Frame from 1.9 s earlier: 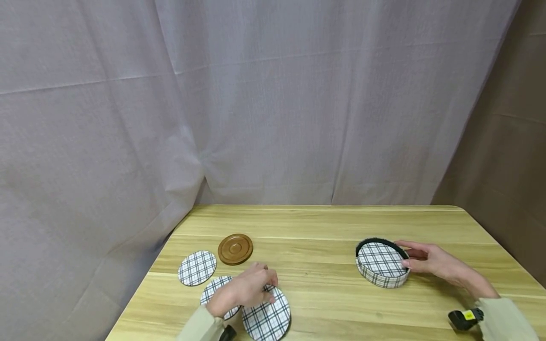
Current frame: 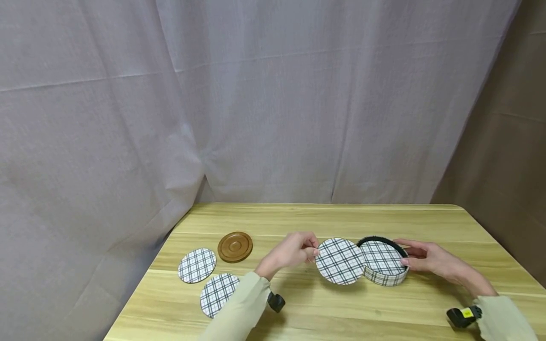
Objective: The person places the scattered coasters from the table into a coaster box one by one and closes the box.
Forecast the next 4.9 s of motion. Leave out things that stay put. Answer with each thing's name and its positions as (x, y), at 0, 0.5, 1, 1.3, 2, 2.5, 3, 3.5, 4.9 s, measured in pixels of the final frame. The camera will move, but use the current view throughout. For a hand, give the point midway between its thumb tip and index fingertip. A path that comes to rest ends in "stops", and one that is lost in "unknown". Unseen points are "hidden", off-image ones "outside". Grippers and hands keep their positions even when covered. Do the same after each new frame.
round plaid coaster: (340, 260) (351, 242) (362, 240) (371, 241) (385, 252) (381, 257) stops
left hand: (327, 251) (339, 238) (350, 240) (359, 240) (372, 248) (368, 251) (360, 255) (342, 256) (268, 269)

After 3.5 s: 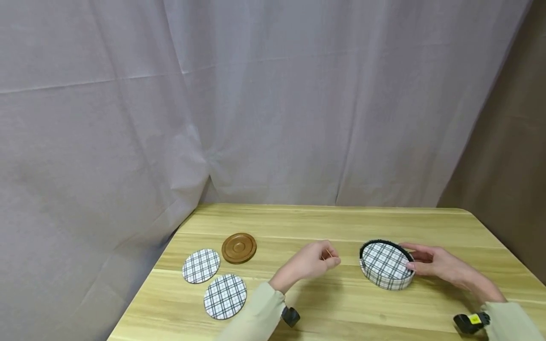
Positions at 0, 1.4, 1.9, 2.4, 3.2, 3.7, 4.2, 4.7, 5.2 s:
round plaid coaster: (225, 296) (225, 296) (225, 296) (225, 297) (225, 297) (231, 295) (251, 294) (276, 280) (302, 266)
left hand: (347, 259) (271, 270) (247, 277) (242, 282) (241, 275) (244, 271) (258, 269) (275, 261) (294, 253)

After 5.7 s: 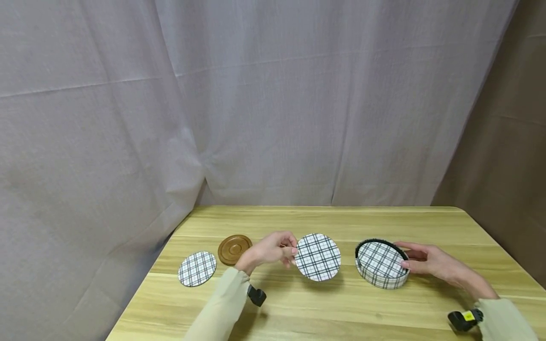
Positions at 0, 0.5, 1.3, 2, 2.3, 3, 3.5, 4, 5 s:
round plaid coaster: (317, 257) (334, 252) (355, 241) (375, 247) (380, 252) (383, 258) stops
left hand: (306, 251) (321, 248) (344, 242) (363, 246) (368, 249) (356, 246) (335, 238) (306, 235) (259, 238)

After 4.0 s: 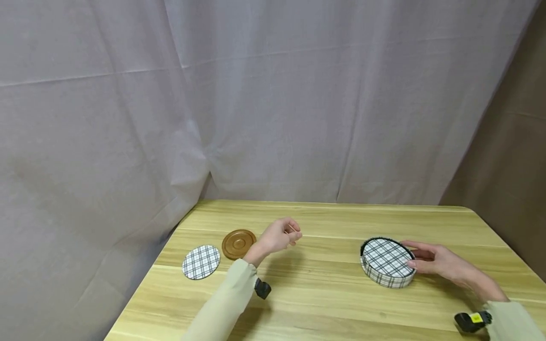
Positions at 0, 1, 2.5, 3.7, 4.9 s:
round plaid coaster: (201, 262) (201, 262) (203, 263) (204, 261) (238, 245)
left hand: (310, 232) (263, 234) (214, 253) (209, 245) (233, 237)

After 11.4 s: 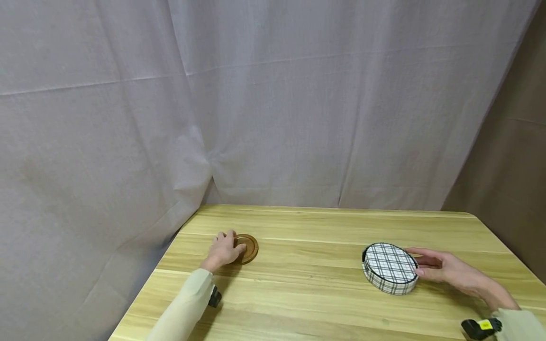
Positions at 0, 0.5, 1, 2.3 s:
round brown wooden coaster: (243, 248) (242, 248) (243, 246) (282, 236)
left hand: (251, 240) (243, 244) (243, 241) (281, 220)

